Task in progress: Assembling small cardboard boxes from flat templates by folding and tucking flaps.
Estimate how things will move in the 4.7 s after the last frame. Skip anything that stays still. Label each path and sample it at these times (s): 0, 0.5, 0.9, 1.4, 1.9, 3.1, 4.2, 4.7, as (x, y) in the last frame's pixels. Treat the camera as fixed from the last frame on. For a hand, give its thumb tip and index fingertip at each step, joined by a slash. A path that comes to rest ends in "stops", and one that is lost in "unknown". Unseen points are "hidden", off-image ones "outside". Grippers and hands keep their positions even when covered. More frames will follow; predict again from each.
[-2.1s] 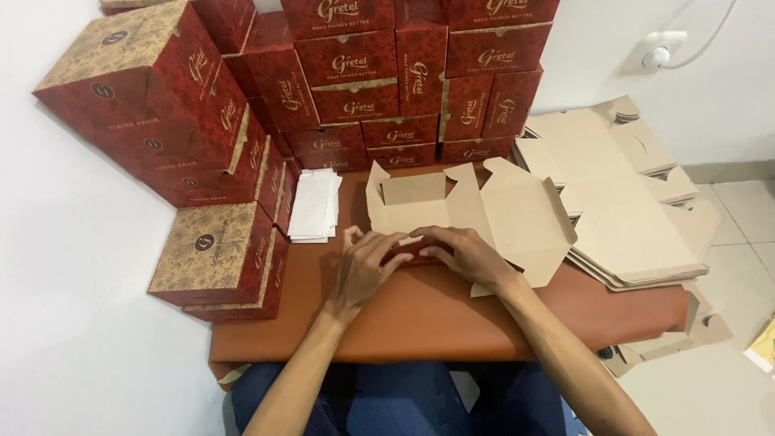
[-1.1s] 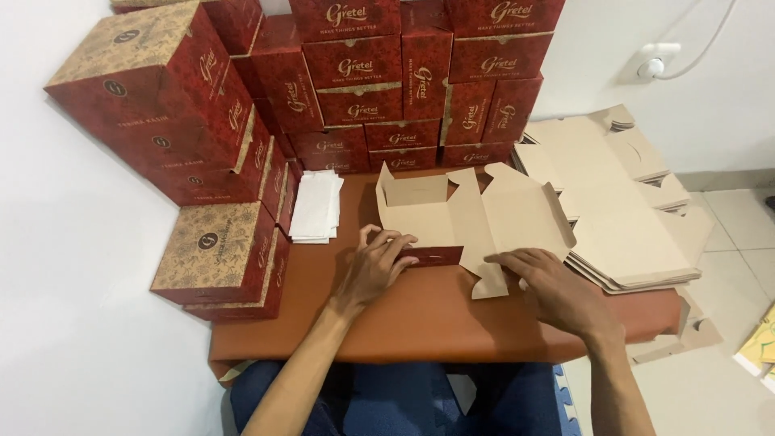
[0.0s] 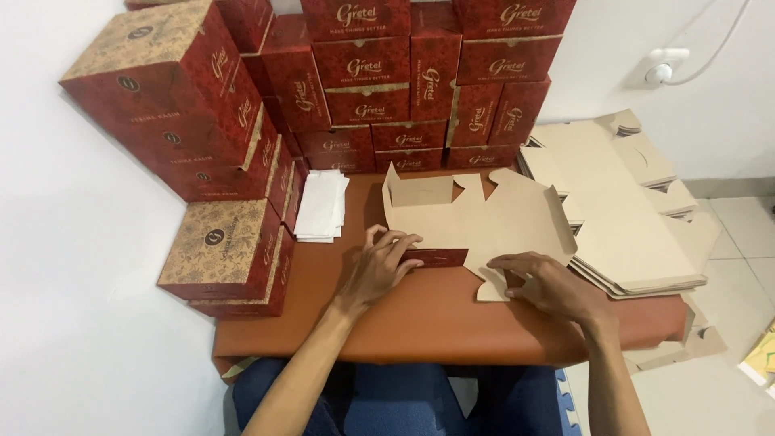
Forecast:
red and tan cardboard box: (446, 224) (447, 226) (448, 225) (440, 223) (436, 222) (437, 224) (438, 238) (441, 233)
left hand: (420, 261)/(420, 240) (421, 262)/(421, 241) (420, 262)/(421, 241) (420, 262)/(420, 240) (422, 261)/(424, 247) (373, 244)/(383, 221) (416, 279)/(419, 258) (424, 300)/(426, 279)
right hand: (514, 294)/(497, 268) (520, 294)/(499, 263) (504, 265)/(492, 257) (457, 248)/(456, 244) (451, 254)/(453, 250) (435, 257)/(449, 263) (514, 267)/(472, 262) (480, 294)/(472, 294)

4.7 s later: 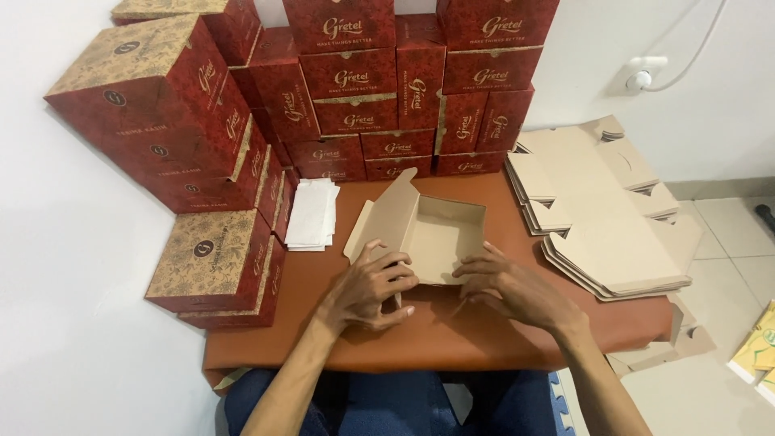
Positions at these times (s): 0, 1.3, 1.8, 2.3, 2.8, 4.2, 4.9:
white paper napkin: (311, 213) (311, 213) (311, 213) (311, 213) (311, 213) (317, 208) (402, 209)
left hand: (414, 307)/(416, 286) (408, 266)/(407, 261) (418, 260)/(413, 254) (419, 263)/(414, 260) (416, 274)/(422, 279) (312, 225)/(308, 224) (385, 237)/(383, 229)
right hand: (469, 300)/(461, 300) (452, 265)/(462, 257) (451, 266)/(459, 259) (447, 266)/(453, 261) (474, 222)/(480, 207) (464, 226)/(469, 213) (439, 206)/(446, 184)

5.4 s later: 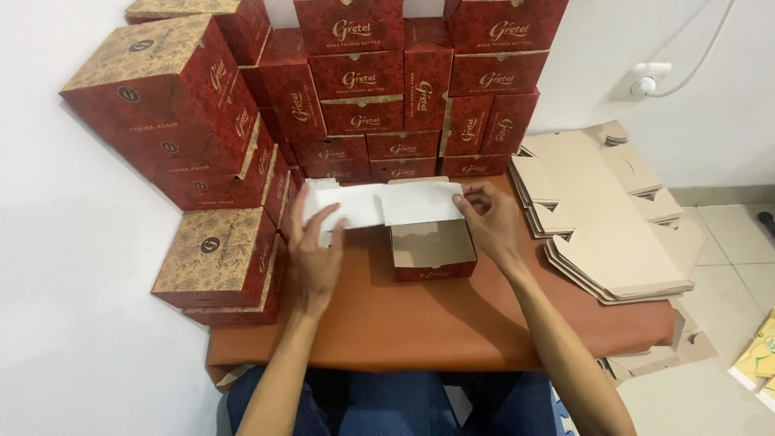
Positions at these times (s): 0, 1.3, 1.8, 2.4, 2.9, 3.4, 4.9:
red and tan cardboard box: (431, 245) (428, 238) (427, 239) (424, 243) (424, 238) (422, 232) (417, 228)
white paper napkin: (423, 203) (422, 229) (422, 229) (422, 229) hidden hidden hidden
white paper napkin: (349, 207) (313, 232) stops
left hand: (345, 219)/(339, 207) (382, 233)/(385, 209) (356, 222)/(354, 207) (381, 240)/(380, 210) (382, 243)/(380, 207) (379, 244)/(389, 212) (389, 252)/(401, 228)
right hand: (454, 202)/(460, 195) (484, 189)/(494, 166) (476, 200)/(482, 184) (467, 227)/(457, 193) (462, 227)/(454, 198) (462, 231)/(451, 205) (446, 244)/(436, 224)

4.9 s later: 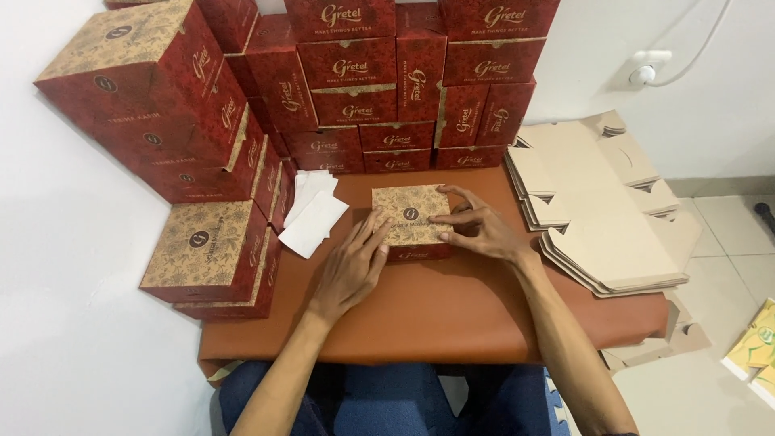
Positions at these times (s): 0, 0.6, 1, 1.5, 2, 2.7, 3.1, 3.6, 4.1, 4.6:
red and tan cardboard box: (411, 222) (411, 216) (348, 201) (184, 240) (160, 241) (177, 243) stops
flat cardboard box template: (596, 203) (596, 203) (596, 203) (596, 203) (596, 203) (596, 203) (595, 202) (607, 202) (739, 184) (739, 155)
left hand: (382, 247)/(393, 222) (388, 258)/(391, 221) (355, 264)/(329, 221) (259, 305)/(187, 278) (253, 296)/(170, 286) (520, 230)/(516, 222) (543, 205)/(523, 197) (551, 203)/(522, 196) (580, 190)/(541, 177) (562, 180)/(539, 138)
right hand: (439, 238)/(429, 218) (443, 239)/(431, 208) (404, 206)/(389, 183) (250, 213)/(227, 201) (259, 221)/(238, 181) (672, 196)/(688, 182) (642, 170)/(657, 173) (664, 157)/(672, 155) outside outside

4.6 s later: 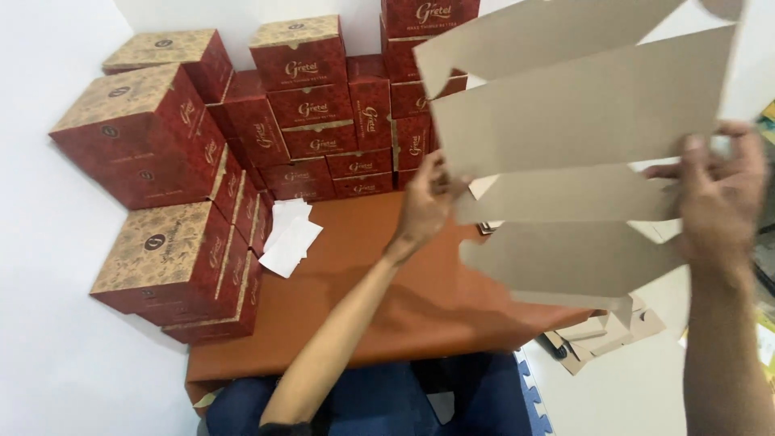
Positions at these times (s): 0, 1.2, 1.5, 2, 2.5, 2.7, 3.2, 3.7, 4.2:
flat cardboard box template: (581, 151) (392, 256) (390, 258) (387, 259) (391, 267) (386, 259) stops
left hand: (469, 181)/(455, 153) (346, 245)/(326, 229) (342, 238)/(332, 227) (356, 256)/(346, 240) (329, 246)/(325, 240) (338, 249)/(331, 242) (340, 254)/(332, 244) (309, 256)/(296, 238) (312, 254)/(301, 236)
right hand: (692, 143)/(710, 126) (435, 239)/(452, 227) (435, 240)/(434, 236) (441, 248)/(448, 238) (455, 290)/(471, 267) (447, 297)/(464, 262) (420, 318)/(422, 283) (440, 311)/(435, 278) (435, 307)/(439, 280)

